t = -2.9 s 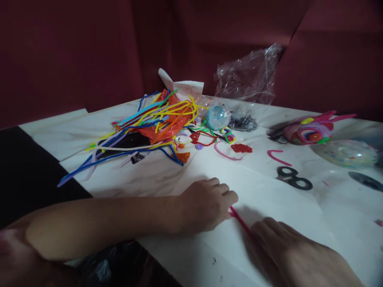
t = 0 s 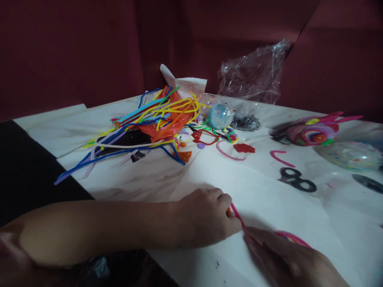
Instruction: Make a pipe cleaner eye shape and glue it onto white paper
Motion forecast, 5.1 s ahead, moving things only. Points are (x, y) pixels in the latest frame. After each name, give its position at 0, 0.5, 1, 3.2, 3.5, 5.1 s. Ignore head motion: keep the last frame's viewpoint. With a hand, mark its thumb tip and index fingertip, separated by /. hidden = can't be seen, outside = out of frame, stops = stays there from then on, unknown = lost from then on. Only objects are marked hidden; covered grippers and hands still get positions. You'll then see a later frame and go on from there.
pink-outlined pipe cleaner eye shape: (233, 210) (231, 206) (229, 208) (221, 209) (221, 209) (228, 210)
left hand: (226, 219)/(223, 223) (225, 216)/(230, 216) (224, 211)/(223, 205) (226, 222)/(214, 199) (223, 223)/(214, 201) (220, 222)/(223, 221)

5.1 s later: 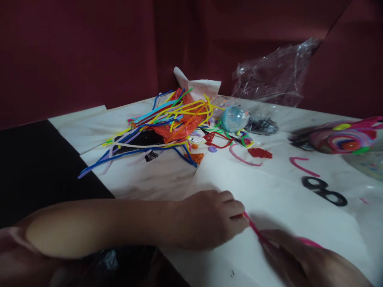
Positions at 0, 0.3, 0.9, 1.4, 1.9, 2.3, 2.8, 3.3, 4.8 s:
pink-outlined pipe cleaner eye shape: (245, 216) (241, 210) (240, 213) (237, 213) (232, 211) (233, 213) (239, 217) (240, 211) (244, 224)
left hand: (236, 228)/(238, 227) (235, 230)/(233, 228) (236, 233)/(233, 225) (232, 218)/(232, 208) (221, 214)/(219, 210) (223, 222)/(223, 215) (234, 232)/(231, 231) (239, 240)/(237, 228) (235, 227)/(236, 224)

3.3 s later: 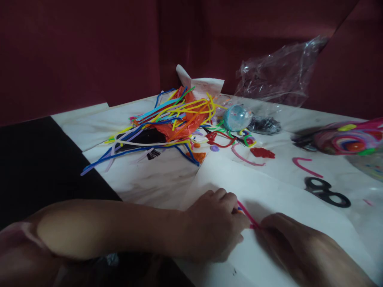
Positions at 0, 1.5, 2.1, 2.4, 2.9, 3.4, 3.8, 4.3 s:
pink-outlined pipe cleaner eye shape: (242, 210) (246, 223) (249, 223) (238, 217) (233, 213) stops
left hand: (241, 239)/(239, 227) (237, 226)/(237, 223) (238, 223)/(238, 220) (231, 208)/(231, 212) (223, 204)/(234, 202) (224, 217)/(230, 203) (225, 212)/(217, 202) (229, 221)/(229, 201)
right hand: (265, 227)/(265, 240) (262, 227)/(257, 236) (258, 226)/(253, 233) (261, 226)/(256, 235) (258, 224)/(258, 234) (252, 223)/(256, 225) (257, 225)/(254, 232) (259, 226)/(256, 231)

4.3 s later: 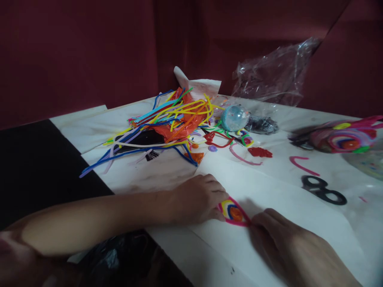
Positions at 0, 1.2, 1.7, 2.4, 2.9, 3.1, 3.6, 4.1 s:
left hand: (227, 220)/(228, 200) (227, 222)/(237, 221) (227, 221)/(236, 218) (228, 221)/(228, 201) (227, 207)/(229, 202) (229, 219)/(227, 198) (225, 211)/(227, 198) (222, 208)/(225, 197)
right hand: (257, 225)/(254, 230) (263, 225)/(254, 229) (255, 223)/(252, 231) (255, 222)/(249, 230) (253, 223)/(248, 228) (253, 224)/(248, 227) (253, 239)/(250, 237) unknown

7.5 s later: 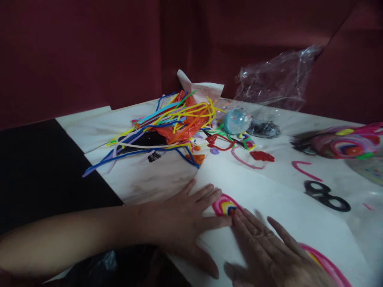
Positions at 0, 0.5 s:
right hand: (236, 263)/(231, 222) (234, 273)/(229, 226)

